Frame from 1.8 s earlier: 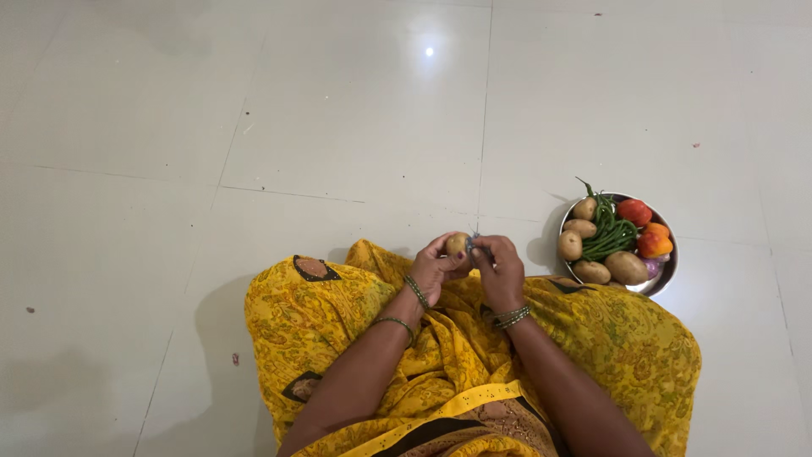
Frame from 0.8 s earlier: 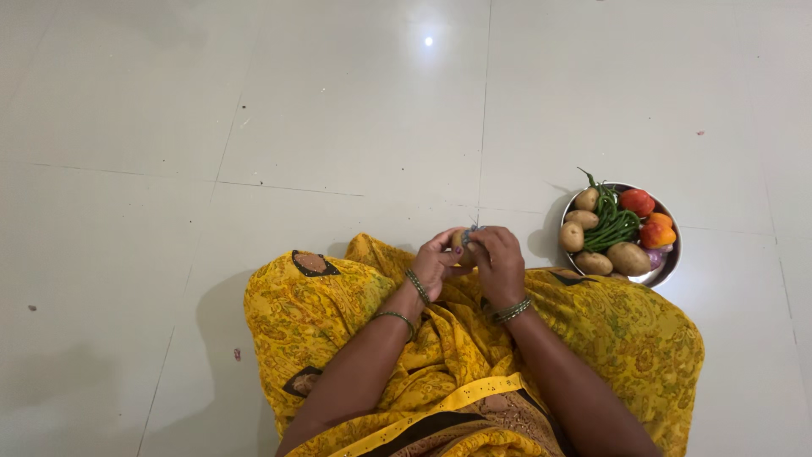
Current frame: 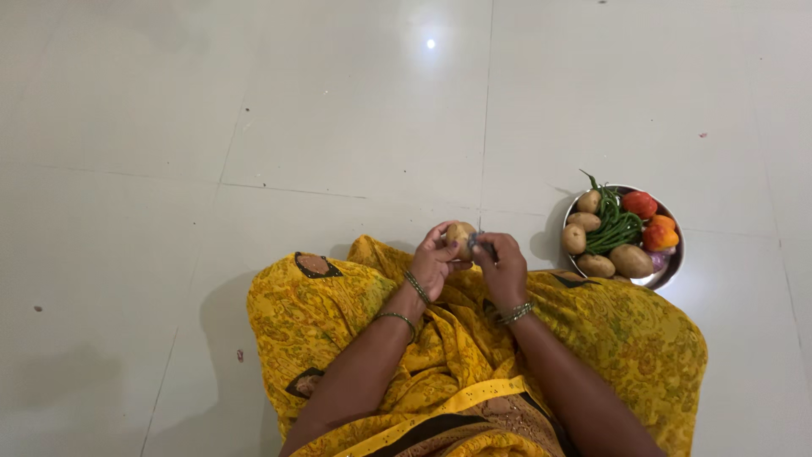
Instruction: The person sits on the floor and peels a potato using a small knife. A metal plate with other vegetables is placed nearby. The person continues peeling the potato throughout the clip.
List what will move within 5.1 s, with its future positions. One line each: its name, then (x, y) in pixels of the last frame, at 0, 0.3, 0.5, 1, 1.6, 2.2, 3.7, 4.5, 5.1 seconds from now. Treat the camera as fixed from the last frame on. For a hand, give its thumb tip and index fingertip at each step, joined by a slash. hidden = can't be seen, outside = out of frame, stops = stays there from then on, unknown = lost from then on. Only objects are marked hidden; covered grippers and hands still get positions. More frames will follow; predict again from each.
light brown potato: (461, 240) (468, 258) (474, 257) (460, 247) (468, 252) (473, 259) (461, 244) (463, 244) (473, 255)
small blue-grey knife: (473, 240) (474, 241) (484, 238) (474, 241) (487, 244) (481, 242) (473, 244) (478, 240) (490, 241)
left hand: (459, 241)/(458, 222) (470, 262)/(472, 240) (470, 259)/(472, 237) (461, 246)/(460, 232) (463, 249)/(464, 236) (471, 257)/(471, 237) (463, 252)/(459, 226) (462, 247)/(459, 225) (468, 258)/(470, 237)
right hand: (477, 249)/(480, 239) (481, 249)/(482, 241) (491, 239)/(489, 234) (474, 250)/(479, 242) (491, 243)/(489, 240) (487, 246)/(491, 240) (474, 253)/(480, 244) (480, 248)/(485, 241) (495, 240)/(492, 239)

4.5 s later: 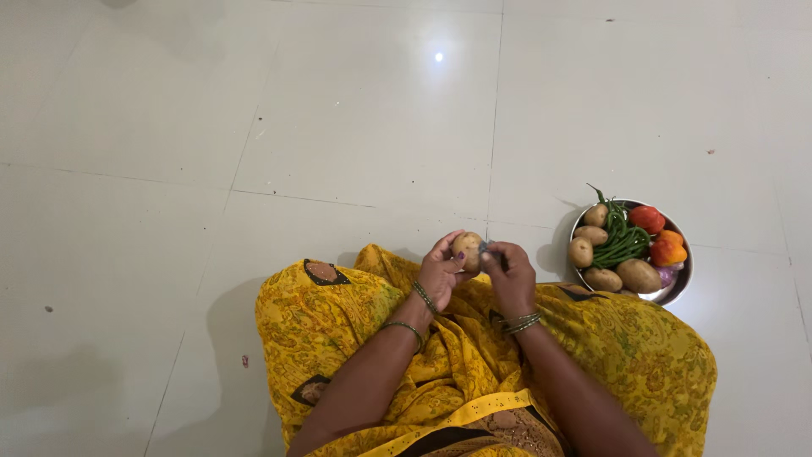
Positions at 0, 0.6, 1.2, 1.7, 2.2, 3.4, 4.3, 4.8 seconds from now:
light brown potato: (468, 251) (478, 263) (480, 269) (643, 371) hidden (426, 219) (496, 298) (452, 259)
left hand: (467, 254)/(464, 232) (473, 265)/(475, 244) (480, 290)/(476, 249) (343, 315)/(342, 291) (282, 283)/(280, 262) (250, 358)/(247, 332) (431, 324)/(440, 305) (449, 253)/(455, 249)
right hand: (486, 256)/(491, 248) (500, 247)/(497, 246) (474, 273)/(485, 257) (668, 365)/(650, 369) (682, 302)/(697, 295) (414, 234)/(429, 200) (476, 327)/(492, 274) (451, 279)/(458, 240)

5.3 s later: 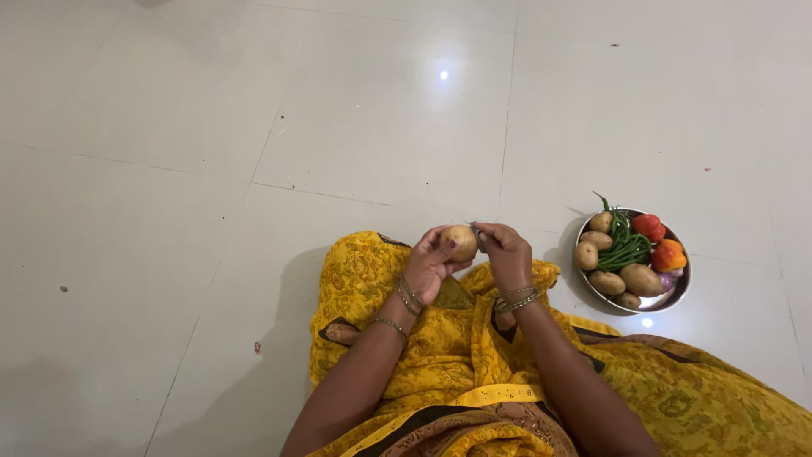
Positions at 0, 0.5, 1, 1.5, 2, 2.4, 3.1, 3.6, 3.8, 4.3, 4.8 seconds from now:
light brown potato: (458, 242) (462, 251) (454, 245) (459, 250) (461, 255) (461, 250) (463, 255) (449, 245) (452, 247) (466, 259) (457, 250)
left hand: (453, 240)/(454, 229) (460, 250)/(461, 236) (456, 248)/(458, 233) (454, 248)/(457, 236) (462, 258)/(464, 239) (456, 248)/(453, 235) (463, 259)/(464, 241) (449, 241)/(445, 232) (451, 245)/(449, 234) stops
right hand: (480, 235)/(476, 224) (477, 237)/(470, 230) (470, 245)/(468, 235) (482, 247)/(480, 241) (471, 246)/(469, 239) (484, 245)/(479, 239) (477, 245)/(473, 236) (470, 254)/(471, 243) (470, 253)/(471, 242) (484, 244)/(477, 239) (470, 254)/(471, 245)

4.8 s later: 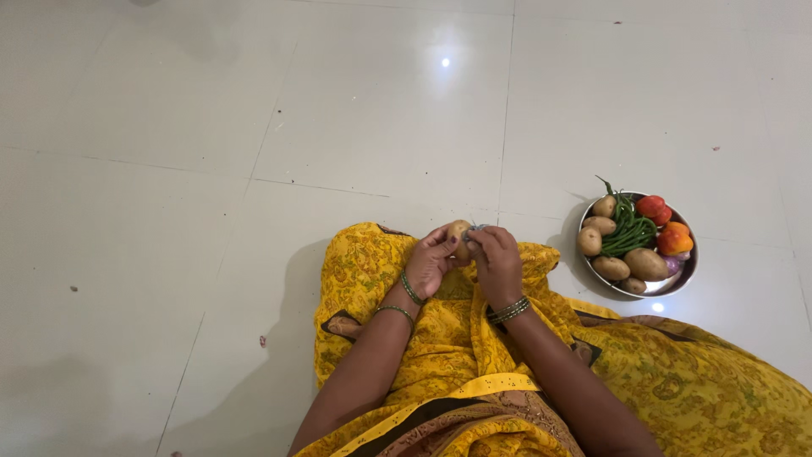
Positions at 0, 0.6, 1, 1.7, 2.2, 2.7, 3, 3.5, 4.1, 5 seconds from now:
right hand: (472, 242)/(473, 233) (485, 234)/(482, 227) (464, 250)/(465, 238) (483, 236)/(482, 230) (468, 250)/(466, 239) (485, 235)/(485, 229) (466, 249)/(470, 238) (483, 233)/(480, 227) (459, 254)/(464, 245) (475, 244)/(477, 236)

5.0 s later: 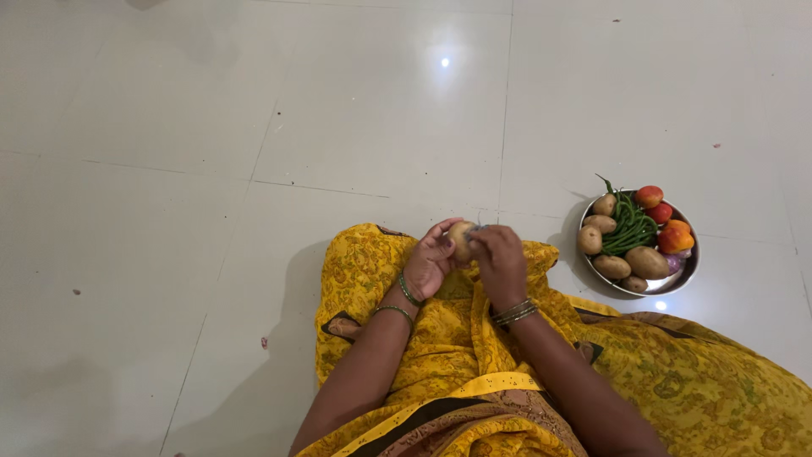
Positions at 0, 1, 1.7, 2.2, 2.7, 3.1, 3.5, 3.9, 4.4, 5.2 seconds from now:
right hand: (474, 243)/(476, 235) (476, 239)/(478, 233) (487, 235)/(485, 229) (461, 254)/(465, 244) (475, 241)/(478, 233) (488, 232)/(486, 228) (472, 249)/(472, 241) (487, 255)/(482, 248) (478, 242)/(480, 231) (486, 239)/(483, 230)

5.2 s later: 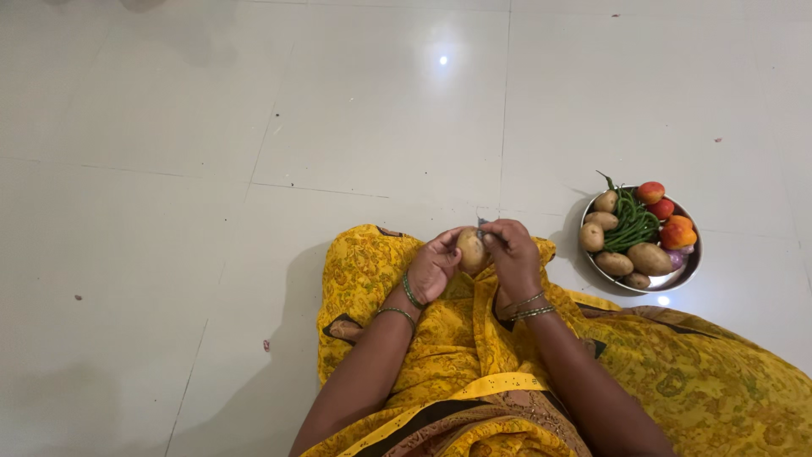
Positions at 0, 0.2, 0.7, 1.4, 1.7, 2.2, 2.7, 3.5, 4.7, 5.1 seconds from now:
light brown potato: (471, 250) (468, 246) (464, 245) (460, 236) (466, 248) (465, 240) (470, 249) (464, 240) (473, 250) (464, 238)
small blue-grey knife: (481, 228) (481, 229) (474, 232) (464, 247) (478, 232) (479, 237) (485, 231) (474, 234) (487, 230) (474, 240)
left hand: (462, 250)/(468, 229) (460, 245)/(466, 226) (461, 246)/(466, 227) (454, 235)/(456, 221) (460, 243)/(466, 228) (455, 237)/(462, 222) (464, 246)/(469, 229) (460, 241)/(466, 228) (464, 247)/(471, 228) (455, 235)/(459, 221)
right hand: (486, 237)/(483, 228) (481, 242)/(480, 233) (475, 248)/(474, 239) (463, 261)/(464, 252) (479, 247)/(479, 237) (477, 247)/(479, 238) (483, 242)/(483, 233) (473, 249)/(472, 236) (492, 239)/(490, 231) (475, 251)/(478, 244)

